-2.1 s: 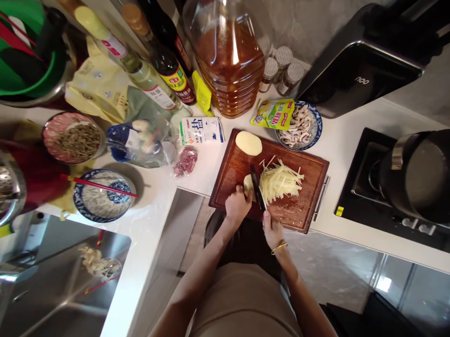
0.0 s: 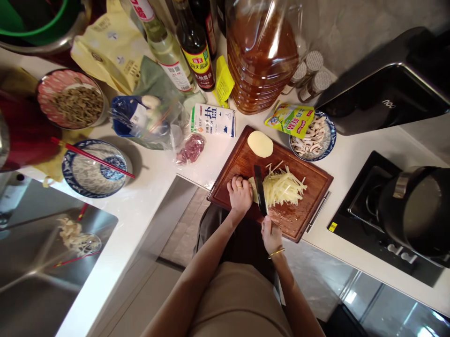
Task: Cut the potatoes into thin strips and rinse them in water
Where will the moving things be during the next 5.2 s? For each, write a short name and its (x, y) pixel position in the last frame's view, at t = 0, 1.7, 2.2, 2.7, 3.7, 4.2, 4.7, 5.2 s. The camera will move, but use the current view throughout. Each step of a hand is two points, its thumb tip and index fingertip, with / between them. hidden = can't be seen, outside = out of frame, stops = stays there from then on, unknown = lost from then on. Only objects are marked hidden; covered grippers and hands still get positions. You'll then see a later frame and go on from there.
right hand: (267, 218)/(261, 232) (266, 217)/(260, 230) (268, 214)/(262, 229) (265, 216)/(260, 232) (264, 215)/(260, 231) (267, 208)/(259, 224) (262, 216)/(256, 227) (267, 208)/(260, 224)

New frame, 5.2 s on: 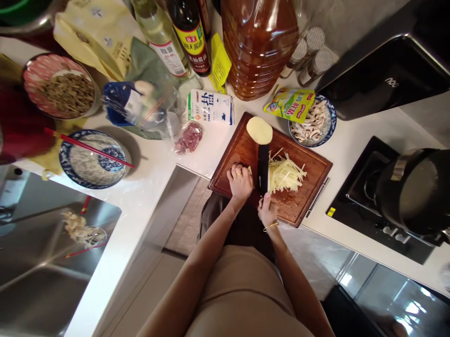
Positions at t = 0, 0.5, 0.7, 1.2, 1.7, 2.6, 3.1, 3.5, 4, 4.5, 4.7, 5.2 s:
black kitchen knife: (263, 170) (261, 170) (260, 170) (258, 170) (253, 175) (256, 172) (254, 173) (252, 174) (258, 169) (251, 176) (251, 176) (260, 169)

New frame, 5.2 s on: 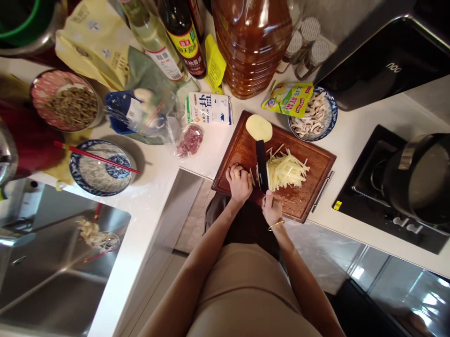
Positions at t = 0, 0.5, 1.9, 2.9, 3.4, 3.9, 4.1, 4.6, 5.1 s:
black kitchen knife: (262, 167) (253, 174) (256, 171) (255, 172) (255, 171) (255, 167) (266, 169) (277, 182) (267, 198)
left hand: (249, 175)/(248, 174) (249, 177)/(247, 174) (249, 176)/(247, 174) (252, 176)/(250, 173) (252, 177)/(250, 174) (252, 176)/(250, 174) (250, 173)/(248, 172) (277, 192)/(266, 185) (280, 176)/(270, 174)
right hand: (268, 192)/(264, 209) (262, 197)/(256, 208) (267, 195)/(264, 210) (265, 194)/(262, 210) (265, 193)/(260, 209) (264, 189)/(260, 204) (278, 193)/(269, 208) (287, 197)/(288, 204) (276, 214)/(279, 211)

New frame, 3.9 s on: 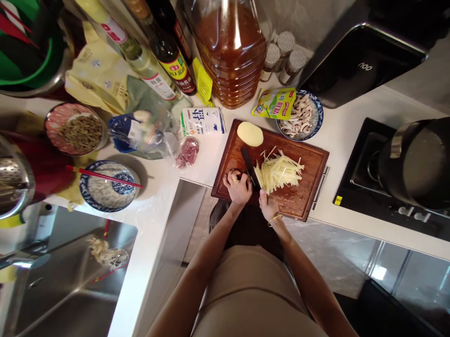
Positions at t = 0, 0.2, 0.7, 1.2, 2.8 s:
black kitchen knife: (251, 170) (262, 171) (276, 184) (268, 201) (276, 183)
pile of potato strips: (279, 172) (279, 172) (285, 169) (278, 172) (291, 163)
left hand: (249, 180)/(248, 178) (247, 177)/(245, 177) (273, 192)/(262, 187) (275, 177)/(266, 176) (196, 186)/(198, 180)
right hand: (261, 191)/(259, 206) (275, 194)/(268, 209) (285, 197)/(287, 204) (275, 214)/(279, 211) (286, 211)/(287, 200)

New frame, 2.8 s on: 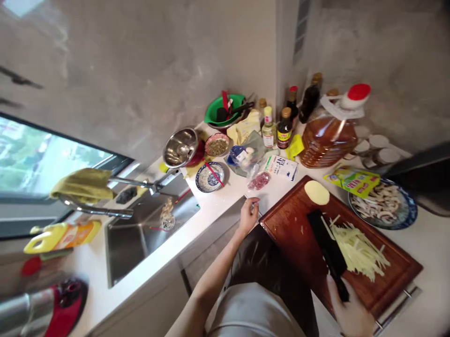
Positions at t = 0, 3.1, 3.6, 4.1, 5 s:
black kitchen knife: (328, 247) (228, 237) stops
pile of potato strips: (359, 250) (359, 250) (359, 250) (359, 250) (344, 242)
blue and white patterned bowl: (211, 177) (165, 216) (162, 221) (170, 204) (239, 219)
left hand: (257, 205)/(260, 202) (146, 212)/(154, 210) unknown
right hand: (330, 286)/(335, 279) (168, 215)/(174, 204) (167, 222)/(175, 215) (178, 215)/(177, 202) (325, 254)/(346, 229)

